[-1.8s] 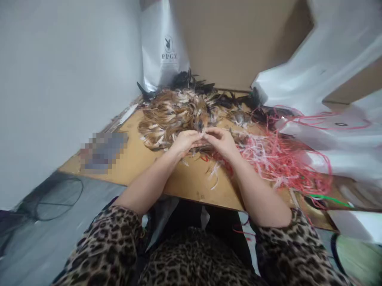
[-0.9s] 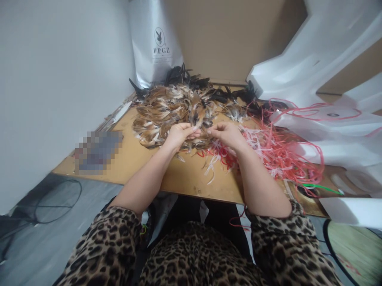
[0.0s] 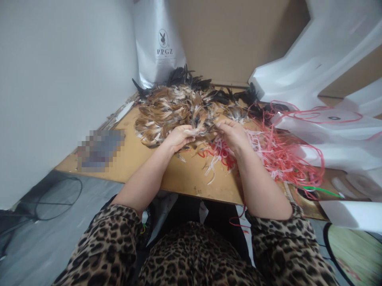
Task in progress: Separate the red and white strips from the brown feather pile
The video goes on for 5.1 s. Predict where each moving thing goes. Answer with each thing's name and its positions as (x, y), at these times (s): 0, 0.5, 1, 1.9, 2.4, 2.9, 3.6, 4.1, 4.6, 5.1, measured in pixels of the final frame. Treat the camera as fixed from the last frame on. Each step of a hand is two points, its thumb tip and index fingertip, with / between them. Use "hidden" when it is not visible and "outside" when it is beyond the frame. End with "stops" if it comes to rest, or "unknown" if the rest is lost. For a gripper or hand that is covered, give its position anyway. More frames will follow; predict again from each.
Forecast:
bunch of brown feathers: (199, 120) (201, 121) (201, 120) (198, 115) (197, 113) (194, 113) (192, 110) (194, 112) (196, 115) (197, 116)
left hand: (199, 130)/(193, 134) (199, 132)/(198, 134) (200, 133)/(200, 133) (198, 129)/(197, 130) (196, 127)/(193, 129) (193, 124)/(189, 127) (191, 122)/(187, 125) (193, 124)/(188, 126) (196, 127)/(193, 129) (197, 128)/(193, 130)
right hand: (215, 125)/(217, 127) (213, 121)/(216, 124) (206, 130)/(207, 131) (227, 110)/(233, 112) unknown

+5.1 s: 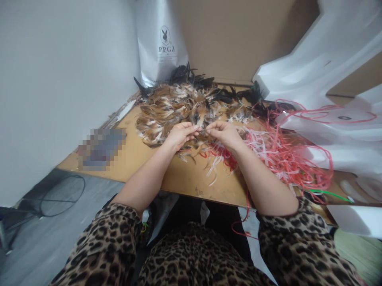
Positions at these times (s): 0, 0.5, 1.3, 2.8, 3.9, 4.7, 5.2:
left hand: (199, 127)/(195, 130) (206, 136)/(202, 137) (204, 135)/(202, 137) (199, 128)/(198, 129) (202, 129)/(200, 133) (197, 123)/(195, 127) (197, 126)/(197, 127)
right hand: (207, 131)/(207, 131) (206, 139)/(208, 143) (204, 134)/(206, 135) (208, 128)/(211, 130) (205, 127)/(207, 131) (202, 151)/(202, 153) (206, 133)/(208, 134)

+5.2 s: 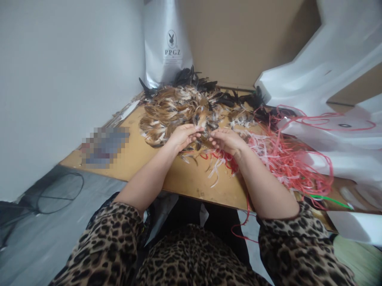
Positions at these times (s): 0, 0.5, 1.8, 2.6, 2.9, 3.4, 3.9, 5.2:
left hand: (200, 128)/(200, 129) (204, 131)/(201, 133) (207, 136)/(206, 139) (197, 121)/(195, 125) (196, 121)/(195, 125) (198, 125)/(194, 128) (201, 129)/(201, 132) (203, 130)/(204, 131)
right hand: (210, 135)/(211, 136) (207, 135)/(208, 137) (209, 136)/(211, 137) (206, 137)/(206, 138) (205, 136)/(204, 137) (223, 124)/(224, 125) (217, 125)/(217, 126) (208, 127)/(209, 130)

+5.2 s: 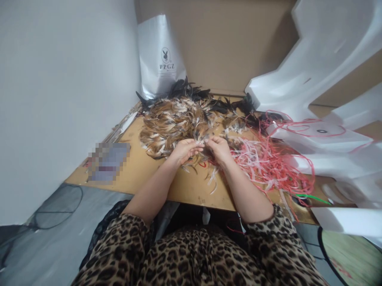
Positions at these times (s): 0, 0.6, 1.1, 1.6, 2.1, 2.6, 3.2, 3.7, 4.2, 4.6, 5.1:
right hand: (205, 140)/(206, 142) (203, 141)/(204, 142) (202, 142)/(205, 145) (202, 142)/(205, 143) (202, 142)/(205, 144) (205, 145)/(205, 145) (211, 140)/(208, 138) (211, 137)/(212, 131) (205, 140)/(205, 141) (205, 139)/(207, 144) (203, 141)/(206, 145)

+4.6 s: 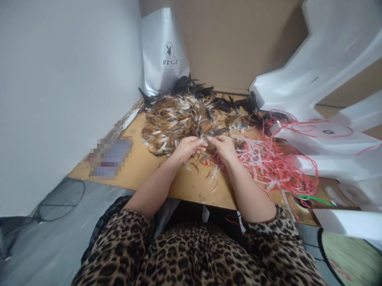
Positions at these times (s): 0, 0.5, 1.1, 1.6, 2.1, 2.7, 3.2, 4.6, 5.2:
right hand: (208, 137)/(210, 142) (205, 139)/(209, 143) (207, 153)/(207, 154) (210, 140)/(210, 142) (206, 140)/(207, 141) (206, 140)/(208, 142) (207, 145)/(207, 146) (208, 139)/(208, 139) (205, 140)/(206, 141)

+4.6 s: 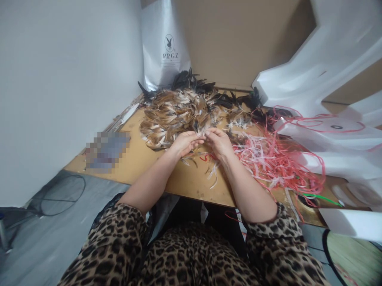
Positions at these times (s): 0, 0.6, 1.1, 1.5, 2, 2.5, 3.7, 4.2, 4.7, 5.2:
bunch of brown feathers: (202, 122) (201, 123) (202, 123) (200, 118) (200, 118) (204, 124) (202, 121) (202, 122) (201, 117) (195, 114)
left hand: (202, 134)/(203, 136) (204, 135)/(202, 138) (204, 136)/(203, 140) (199, 130)/(198, 134) (196, 128)/(196, 131) (202, 137)/(206, 138) (202, 133)/(202, 135) (204, 136)/(203, 139) (199, 131)/(200, 134) (193, 125)/(193, 128)
right hand: (206, 132)/(207, 132) (204, 133)/(205, 134) (203, 133)/(203, 135) (204, 153)/(202, 153) (205, 147)/(205, 146) (209, 130)/(210, 132) (205, 131)/(208, 134) (205, 132)/(207, 135) (207, 131)/(207, 132) (198, 147)/(199, 145)

